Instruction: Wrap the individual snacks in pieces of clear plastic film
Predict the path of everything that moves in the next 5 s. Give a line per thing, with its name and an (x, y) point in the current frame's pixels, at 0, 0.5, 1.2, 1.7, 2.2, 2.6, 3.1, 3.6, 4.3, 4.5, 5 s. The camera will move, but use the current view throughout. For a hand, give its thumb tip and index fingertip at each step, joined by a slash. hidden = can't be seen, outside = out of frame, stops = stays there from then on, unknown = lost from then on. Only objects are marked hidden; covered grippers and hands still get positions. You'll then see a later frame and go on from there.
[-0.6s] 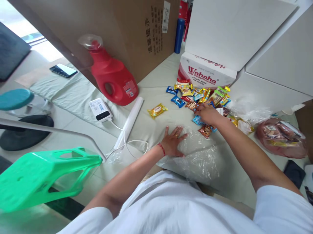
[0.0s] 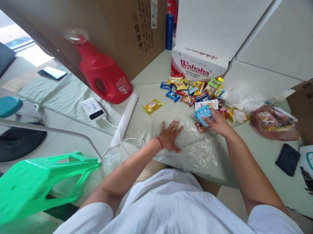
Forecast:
light blue snack packet: (203, 116) (188, 143) (191, 141) (191, 141) (191, 141) (193, 141) (184, 141) (189, 141) (194, 143) (200, 139) hidden
piece of clear plastic film: (192, 146) (190, 146) (193, 144) (188, 136) (189, 137) (189, 137) (191, 139) (195, 141) (197, 143) (203, 139) hidden
left hand: (180, 152)/(183, 127) (177, 152)/(181, 126) (170, 162)/(175, 147) (167, 130)/(165, 133) unknown
right hand: (202, 118)/(203, 111) (191, 146)/(186, 134) (208, 156)/(206, 159) (206, 138)/(207, 141) (188, 131)/(188, 132) (191, 128)/(190, 131) (190, 146)/(180, 140) (191, 151)/(180, 142) (203, 144)/(201, 145) (205, 142)/(199, 141) unknown

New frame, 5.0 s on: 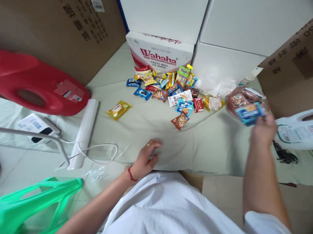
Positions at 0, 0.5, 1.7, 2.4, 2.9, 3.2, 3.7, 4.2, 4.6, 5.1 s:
piece of clear plastic film: (215, 103) (215, 103) (176, 138) (176, 144) (177, 143) (178, 141) (164, 141) (166, 144) (162, 144) (166, 144)
left hand: (156, 156)/(162, 149) (147, 150)/(150, 146) (162, 135)/(160, 138) (162, 142)/(163, 135) (173, 150)/(169, 146) (176, 147)/(176, 149) (144, 136)/(142, 140) (148, 137)/(145, 141) (143, 136)/(139, 138) (175, 139)/(170, 145)

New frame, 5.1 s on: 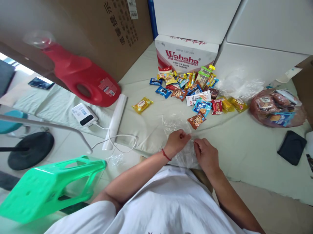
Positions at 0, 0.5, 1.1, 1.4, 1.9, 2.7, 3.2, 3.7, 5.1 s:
light blue snack packet: (202, 107) (202, 107) (202, 107) (202, 107) (202, 107) (205, 109) (210, 110) (175, 133) (172, 132)
piece of clear plastic film: (181, 140) (183, 139) (168, 136) (181, 132) (184, 129) (181, 133) (180, 134) (176, 136) (175, 133)
left hand: (191, 136)/(186, 141) (186, 139)/(183, 139) (141, 127)/(139, 124) (171, 135)/(173, 128) (170, 129)/(174, 126) (175, 124)/(178, 115) (175, 124)/(178, 116) (167, 122)/(173, 115) (161, 132)/(166, 126)
right hand: (195, 143)/(192, 142) (192, 133)/(193, 132) (196, 130)/(199, 135) (199, 129)/(202, 133) (216, 119)/(216, 121) (210, 112)/(213, 106) (214, 111)/(214, 108) (179, 141)/(174, 135) (182, 137)/(175, 136)

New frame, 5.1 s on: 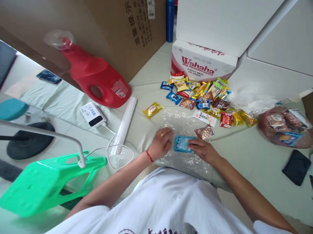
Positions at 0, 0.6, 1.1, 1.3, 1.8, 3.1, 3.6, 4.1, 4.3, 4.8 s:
piece of clear plastic film: (186, 143) (186, 140) (184, 138) (185, 142) (186, 142) (182, 141) (179, 138) (179, 136) (178, 132) (182, 131)
left hand: (171, 141)/(177, 135) (179, 150)/(184, 145) (177, 149)/(182, 143) (169, 142)/(174, 140) (163, 145)/(166, 143) (174, 139)/(174, 144) (167, 150)/(176, 145) (168, 145)/(170, 149) (163, 137)/(162, 145) (164, 136)/(162, 142)
right hand: (193, 149)/(186, 147) (191, 91)/(190, 92) (198, 113)/(196, 113) (193, 144)/(188, 143) (194, 143)/(188, 143) (195, 139)/(193, 142) (192, 135)/(189, 137) (196, 135)/(194, 138) (196, 136)/(197, 140) (184, 120)/(185, 114)

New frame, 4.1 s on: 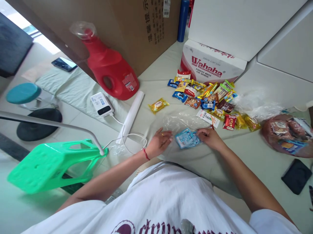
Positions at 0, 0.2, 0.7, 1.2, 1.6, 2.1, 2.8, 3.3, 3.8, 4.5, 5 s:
light blue snack packet: (187, 138) (187, 136) (187, 136) (184, 137) (183, 136) (189, 140) (199, 142) outside (296, 143) outside outside
piece of clear plastic film: (181, 133) (181, 129) (184, 127) (178, 135) (178, 137) (191, 141) (202, 144) outside (298, 143) outside outside
left hand: (171, 140)/(172, 145) (166, 133)/(164, 140) (167, 132)/(164, 137) (168, 132)/(167, 132) (175, 129)/(173, 132) (185, 138)/(180, 130) (196, 162)/(199, 158) (171, 146)/(174, 145) (173, 148)/(177, 150) (175, 149)/(178, 152) (173, 149)/(176, 153)
right hand: (198, 134)/(196, 137) (198, 135)/(199, 139) (188, 118)/(189, 113) (185, 138)/(184, 141) (180, 152)/(179, 150) (199, 144)/(201, 137) (203, 149)/(196, 143) outside (296, 148)/(293, 147) (302, 151)/(301, 145) (263, 98)/(260, 97)

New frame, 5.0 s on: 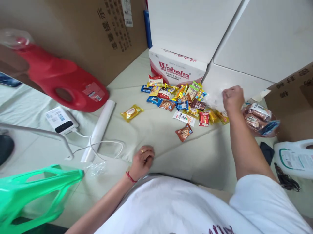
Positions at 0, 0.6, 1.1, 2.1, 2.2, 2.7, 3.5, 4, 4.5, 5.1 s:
piece of clear plastic film: (217, 99) (181, 144) (172, 141) (177, 149) (178, 152) (175, 142) (176, 141) (187, 151) (185, 154) (159, 153)
left hand: (150, 155)/(154, 159) (178, 138)/(175, 136) (168, 138)/(171, 137) (173, 142)/(170, 138) (175, 146)/(174, 139) (169, 138)/(166, 142) (158, 138)/(157, 141) (182, 136)/(175, 134) (157, 124)/(162, 138) (158, 142)/(157, 136)
right hand: (226, 93)/(224, 92) (189, 141)/(190, 141) unknown

